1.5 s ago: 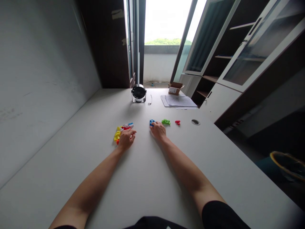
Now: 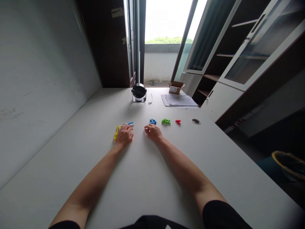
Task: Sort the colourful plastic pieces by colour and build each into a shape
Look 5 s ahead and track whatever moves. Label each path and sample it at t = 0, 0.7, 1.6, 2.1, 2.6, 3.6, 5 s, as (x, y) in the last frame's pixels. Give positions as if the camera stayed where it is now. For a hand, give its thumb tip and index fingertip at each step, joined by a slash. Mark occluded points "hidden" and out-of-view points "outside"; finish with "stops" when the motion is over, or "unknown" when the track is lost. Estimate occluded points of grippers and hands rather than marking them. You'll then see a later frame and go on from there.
blue plastic piece: (131, 123) (131, 123) (143, 130) (144, 130) (145, 128) stops
left hand: (132, 132)/(134, 131) (134, 129)/(135, 127) (142, 129)/(145, 126) (141, 131)/(142, 132) (144, 129)/(145, 128) (142, 128)/(144, 125) (140, 128)/(142, 124)

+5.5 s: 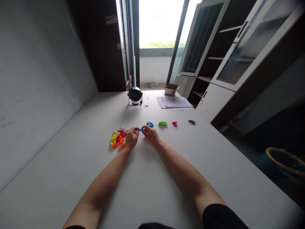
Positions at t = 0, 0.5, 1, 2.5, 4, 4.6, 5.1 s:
blue plastic piece: (140, 129) (140, 130) (140, 131) (148, 124) hidden hidden hidden
white plastic piece: hidden hidden hidden (129, 130) hidden (138, 134) (141, 136)
left hand: (138, 131)/(139, 129) (138, 131)/(139, 129) (139, 131)/(139, 129) (148, 124)/(147, 122) (132, 130)/(132, 130) (138, 135)/(139, 133) (139, 135)/(139, 135)
right hand: (143, 131)/(142, 129) (143, 131)/(142, 130) (143, 131)/(141, 130) (141, 143)/(140, 142) (141, 144)/(139, 142) (148, 136)/(147, 138) (145, 138)/(144, 133)

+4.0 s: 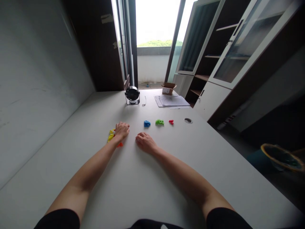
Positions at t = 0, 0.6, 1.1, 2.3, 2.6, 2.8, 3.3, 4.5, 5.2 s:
white plastic piece: hidden (135, 133) (138, 134) (139, 133) (138, 134) (138, 134) (139, 134) (138, 135) (145, 135)
left hand: (129, 129)/(130, 129) (135, 133)/(137, 131) (136, 133)/(136, 133) (138, 134)/(139, 134) (137, 134)/(138, 135) (137, 134)/(138, 136) (137, 135)/(138, 133) (136, 134)/(137, 136) (125, 129)/(127, 128)
right hand: (138, 142)/(136, 140) (145, 134)/(144, 136) (142, 136)/(141, 131) (142, 134)/(140, 132) (141, 136)/(139, 132) (141, 136)/(139, 132) (142, 135)/(141, 134) (141, 138)/(138, 136) (147, 136)/(146, 135)

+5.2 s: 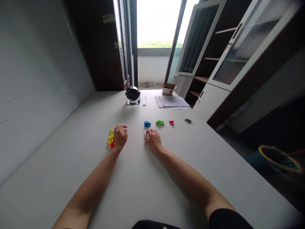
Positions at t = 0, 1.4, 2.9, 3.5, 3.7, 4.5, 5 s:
white plastic piece: hidden (124, 125) (139, 133) (136, 133) (136, 133) (139, 135) (140, 135)
left hand: (125, 129)/(127, 128) (122, 126)/(123, 125) (138, 137)/(139, 131) (136, 133)/(135, 131) (136, 133)/(135, 131) (139, 136)/(139, 133) (138, 134)/(138, 138)
right hand: (147, 136)/(147, 135) (142, 138)/(140, 137) (142, 136)/(142, 133) (146, 135)/(144, 134) (146, 135)/(144, 133) (143, 136)/(140, 132) (143, 137)/(139, 133)

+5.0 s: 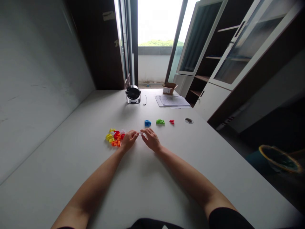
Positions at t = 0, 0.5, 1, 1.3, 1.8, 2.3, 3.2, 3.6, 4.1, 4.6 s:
left hand: (138, 133)/(138, 137) (136, 132)/(138, 136) (138, 135)/(139, 132) (139, 135)/(140, 132) (138, 136)/(140, 130) (139, 136)/(141, 131) (137, 135)/(138, 139) (137, 135)/(137, 140) (137, 133)/(138, 133) (138, 134)/(139, 131)
right hand: (143, 136)/(140, 132) (142, 136)/(140, 134) (143, 134)/(142, 132) (143, 134)/(142, 135) (143, 133)/(143, 136) (144, 132)/(145, 137) (143, 135)/(140, 131) (143, 135)/(140, 132) (142, 136)/(142, 133) (141, 137)/(142, 134)

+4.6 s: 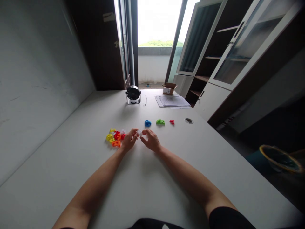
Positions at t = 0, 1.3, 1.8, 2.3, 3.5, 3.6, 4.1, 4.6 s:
white plastic piece: (140, 134) (153, 132) (151, 132) (150, 133) hidden hidden hidden hidden
white plastic piece: (123, 132) (123, 132) (126, 131) (128, 130) (141, 135) stops
left hand: (138, 134)/(139, 131) (137, 134)/(140, 133) (125, 132)/(128, 127) (128, 132)/(130, 128) (140, 135)/(139, 136) (141, 135)/(140, 137) (139, 134)/(138, 140) (137, 135)/(140, 133)
right hand: (141, 137)/(142, 134) (152, 134)/(153, 131) (151, 134)/(151, 130) (150, 135)/(148, 130) (144, 138)/(141, 132) (144, 137)/(141, 133) stops

